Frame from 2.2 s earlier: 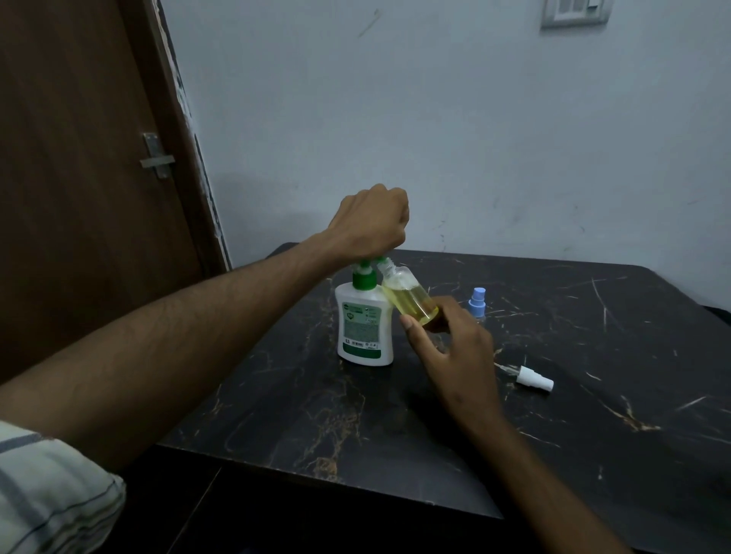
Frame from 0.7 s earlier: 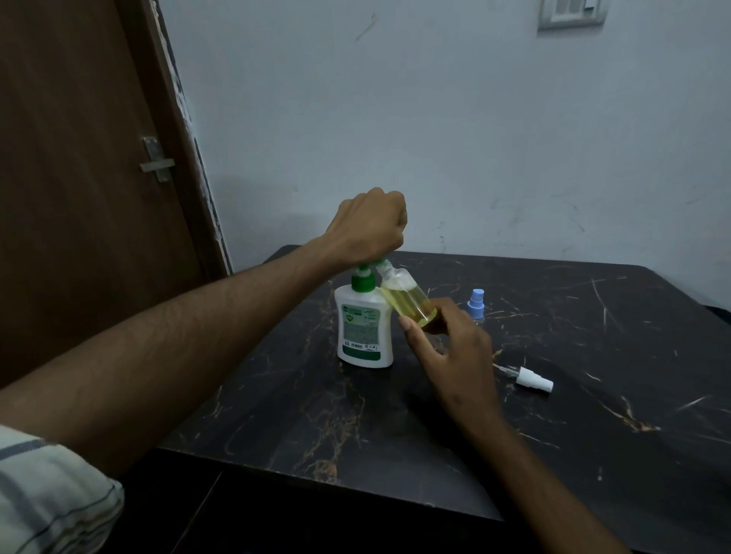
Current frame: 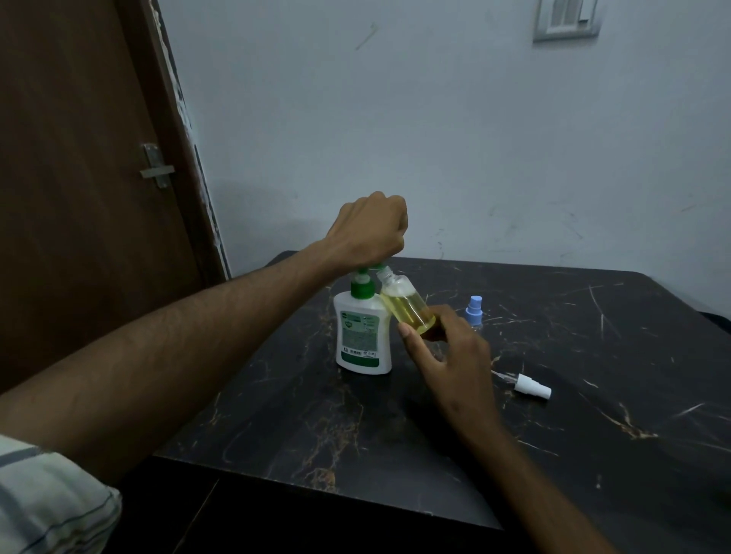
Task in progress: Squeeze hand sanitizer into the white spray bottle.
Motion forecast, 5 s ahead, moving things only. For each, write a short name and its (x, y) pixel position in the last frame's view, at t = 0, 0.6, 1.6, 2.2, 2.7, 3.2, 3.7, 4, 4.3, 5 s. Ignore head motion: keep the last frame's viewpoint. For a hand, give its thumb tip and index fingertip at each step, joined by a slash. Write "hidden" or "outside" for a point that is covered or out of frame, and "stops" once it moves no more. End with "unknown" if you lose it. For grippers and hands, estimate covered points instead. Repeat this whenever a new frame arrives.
small clear bottle with yellow liquid: (407, 304) (405, 305) (404, 305) (405, 306) (405, 306) (402, 306) (404, 306) (404, 311) (406, 310) (422, 293)
left hand: (381, 232)/(394, 237) (381, 231)/(393, 236) (378, 231)/(390, 234) (376, 235)/(388, 239) (382, 239)/(392, 244) (383, 237)/(393, 242) (380, 222)/(388, 230) (374, 219)/(383, 226) (361, 219)/(370, 223) (427, 336)/(402, 298)

